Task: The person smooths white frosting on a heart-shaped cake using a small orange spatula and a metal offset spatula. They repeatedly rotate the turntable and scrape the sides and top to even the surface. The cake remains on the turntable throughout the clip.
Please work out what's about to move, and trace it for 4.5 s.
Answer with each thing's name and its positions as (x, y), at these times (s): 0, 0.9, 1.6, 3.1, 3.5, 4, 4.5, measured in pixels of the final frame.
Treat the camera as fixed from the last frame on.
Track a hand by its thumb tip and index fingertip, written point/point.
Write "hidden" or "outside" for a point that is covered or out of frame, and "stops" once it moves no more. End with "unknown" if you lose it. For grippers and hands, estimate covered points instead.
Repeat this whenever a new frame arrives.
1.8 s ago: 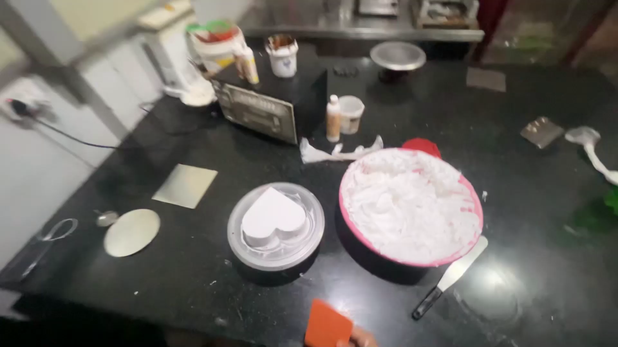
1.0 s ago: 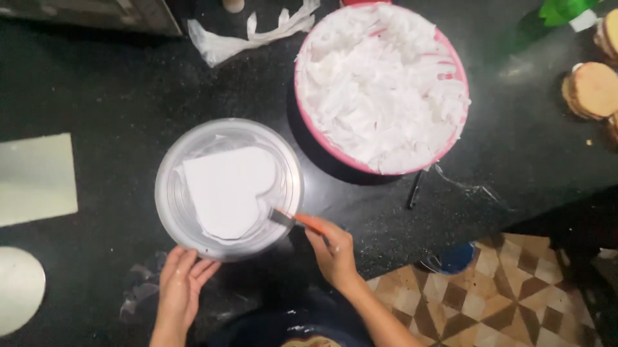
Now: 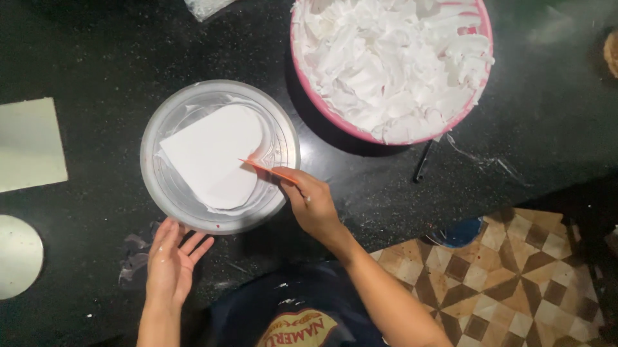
orange plastic scraper: (269, 172) (277, 172) (280, 166) (384, 133) (343, 161) (275, 132) (270, 141)
round gray cake turntable: (220, 157) (214, 159) (219, 160) (204, 153) (206, 162) stops
white heart-shaped cake: (216, 155) (207, 153) (210, 153) (188, 144) (194, 159) stops
left hand: (175, 226)/(181, 215) (216, 240)/(221, 229) (196, 229)/(207, 222) (204, 220)/(219, 213) (171, 215)/(189, 207) (173, 217)/(187, 209) (187, 220)/(197, 214)
right hand: (284, 181)/(278, 170) (289, 186)/(281, 172) (289, 187)/(285, 168) (395, 159)/(395, 135) (345, 180)/(345, 172) (284, 154)/(283, 136) (277, 166)/(274, 145)

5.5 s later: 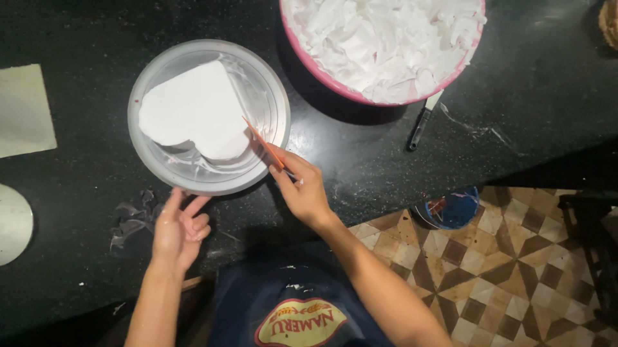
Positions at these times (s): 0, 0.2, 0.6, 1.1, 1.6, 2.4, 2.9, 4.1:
orange plastic scraper: (264, 144) (267, 143) (274, 138) (277, 138) (269, 141) (257, 150) (253, 149) (320, 146)
round gray cake turntable: (209, 118) (205, 118) (208, 121) (212, 129) (214, 132) (214, 129) (213, 130) (199, 109)
white heart-shaped cake: (198, 112) (195, 112) (200, 117) (208, 125) (210, 127) (211, 125) (210, 127) (192, 93)
left hand: (180, 191)/(195, 187) (195, 191)/(208, 189) (196, 197)/(204, 197) (203, 204)/(204, 204) (198, 203)/(205, 205) (175, 193)/(182, 190) (165, 187)/(171, 184) (183, 175)/(195, 171)
right hand: (274, 166)/(270, 145) (275, 167)/(271, 145) (278, 163)/(276, 141) (279, 163)/(280, 140) (272, 166)/(272, 141) (267, 175)/(263, 152) (273, 166)/(262, 147) (326, 159)/(327, 146)

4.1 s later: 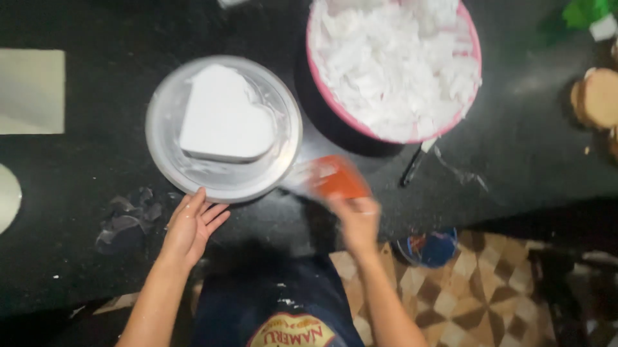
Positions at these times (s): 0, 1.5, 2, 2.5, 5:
orange plastic scraper: (336, 179) (310, 215) (372, 184) stops
metal spatula with black handle: (422, 153) (422, 153) (462, 144) (439, 206) outside
round gray cake turntable: (224, 129) (180, 131) (180, 131) (212, 124) (217, 121)
white heart-shaped cake: (223, 116) (181, 120) (181, 120) (211, 107) (225, 109)
dark gray wiping cloth: (128, 222) hidden hidden hidden (112, 241)
right hand: (339, 191)/(341, 178) (318, 219)/(315, 222) (407, 169)/(412, 159) (413, 232)/(411, 214) (164, 268)/(164, 259)

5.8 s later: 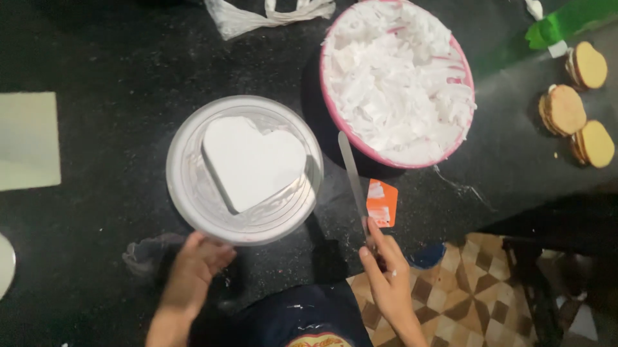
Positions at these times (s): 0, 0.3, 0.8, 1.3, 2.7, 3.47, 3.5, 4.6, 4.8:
metal spatula with black handle: (360, 202) (339, 185) (312, 178) (289, 196) (341, 210) (351, 172) (347, 171) (307, 162) (307, 162)
round gray cake turntable: (244, 171) (239, 171) (234, 177) (242, 178) (234, 160) (242, 164) stops
white heart-shaped cake: (251, 162) (243, 164) (237, 171) (244, 174) (238, 152) (249, 165) stops
left hand: (207, 239)/(217, 226) (193, 239)/(202, 226) (184, 248)/(191, 232) (193, 249)/(199, 233) (194, 216)/(212, 219) (182, 226)/(199, 217) (181, 225)/(199, 217) (186, 233)/(201, 225) (188, 232)/(203, 224)
right hand: (362, 252)/(369, 221) (348, 225)/(349, 197) (323, 212)/(320, 184) (311, 232)/(303, 205) (356, 259)/(346, 230) (362, 204)/(358, 176) (358, 203)/(355, 175) (323, 195)/(318, 168) (322, 194)/(317, 166)

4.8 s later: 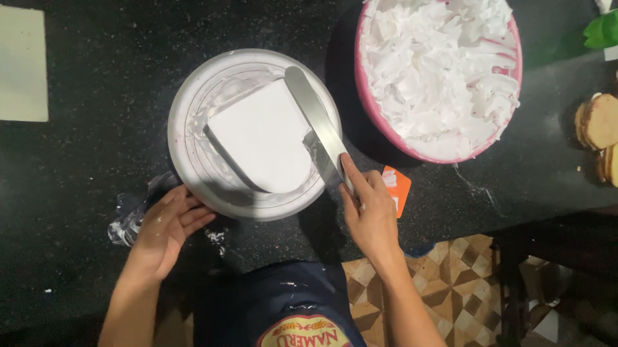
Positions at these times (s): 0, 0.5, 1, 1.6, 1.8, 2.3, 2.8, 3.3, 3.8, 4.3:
orange plastic scraper: (396, 191) (396, 191) (396, 191) (396, 191) (396, 191) (396, 191) (403, 235) (141, 238) (154, 298) (282, 276)
metal spatula with black handle: (328, 140) (282, 162) (191, 222) (200, 258) (353, 229) (298, 214) stops
round gray cake turntable: (254, 135) (256, 131) (253, 117) (253, 117) (253, 117) (253, 117) (253, 117) (253, 117) (253, 117) (270, 131)
white heart-shaped cake: (263, 135) (266, 131) (264, 109) (264, 109) (264, 109) (264, 109) (264, 109) (264, 109) (264, 109) (278, 126)
dark gray wiping cloth: (134, 214) (134, 214) (138, 215) (54, 209) (89, 205) (145, 201) (226, 216) (124, 241) (115, 186) (199, 246)
left hand: (179, 195)/(197, 187) (180, 193)/(199, 183) (143, 221)/(132, 212) (64, 199)/(43, 196) (99, 217)/(88, 212) (151, 206)/(120, 187) (229, 239)/(243, 219) (160, 251)/(145, 235) (111, 180)/(93, 176) (188, 181)/(192, 178)
right hand: (342, 187)/(344, 154) (310, 213)/(304, 179) (251, 266)/(230, 233) (260, 304)/(252, 280) (347, 280)/(348, 254) (392, 187)/(422, 188) (406, 237)/(392, 236) (164, 262)/(171, 267) (200, 276)/(185, 259) (284, 280)/(282, 272)

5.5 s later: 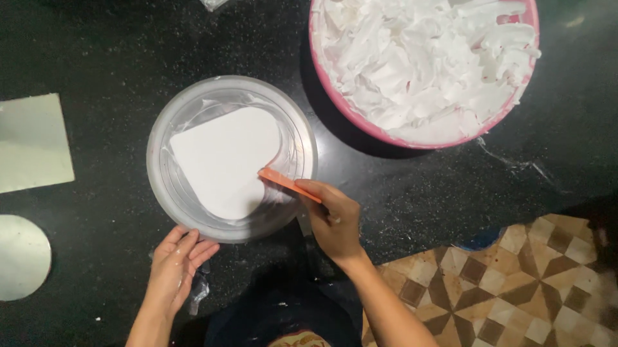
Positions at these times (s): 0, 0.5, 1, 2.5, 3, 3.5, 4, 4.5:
orange plastic scraper: (291, 185) (285, 183) (284, 184) (317, 195) (278, 188) (291, 195) (298, 187) (279, 209)
left hand: (194, 231)/(202, 226) (200, 234)/(207, 229) (201, 236)/(209, 232) (187, 233)/(195, 226) (187, 236)/(195, 228) (225, 258)/(235, 250) (221, 252)/(232, 251) (202, 240)/(209, 234)
right hand: (304, 195)/(301, 182) (300, 193)/(297, 181) (300, 192)/(295, 180) (327, 204)/(324, 189) (294, 198)/(290, 185) (303, 209)/(299, 193) (301, 206)/(301, 188) (287, 227)/(288, 207)

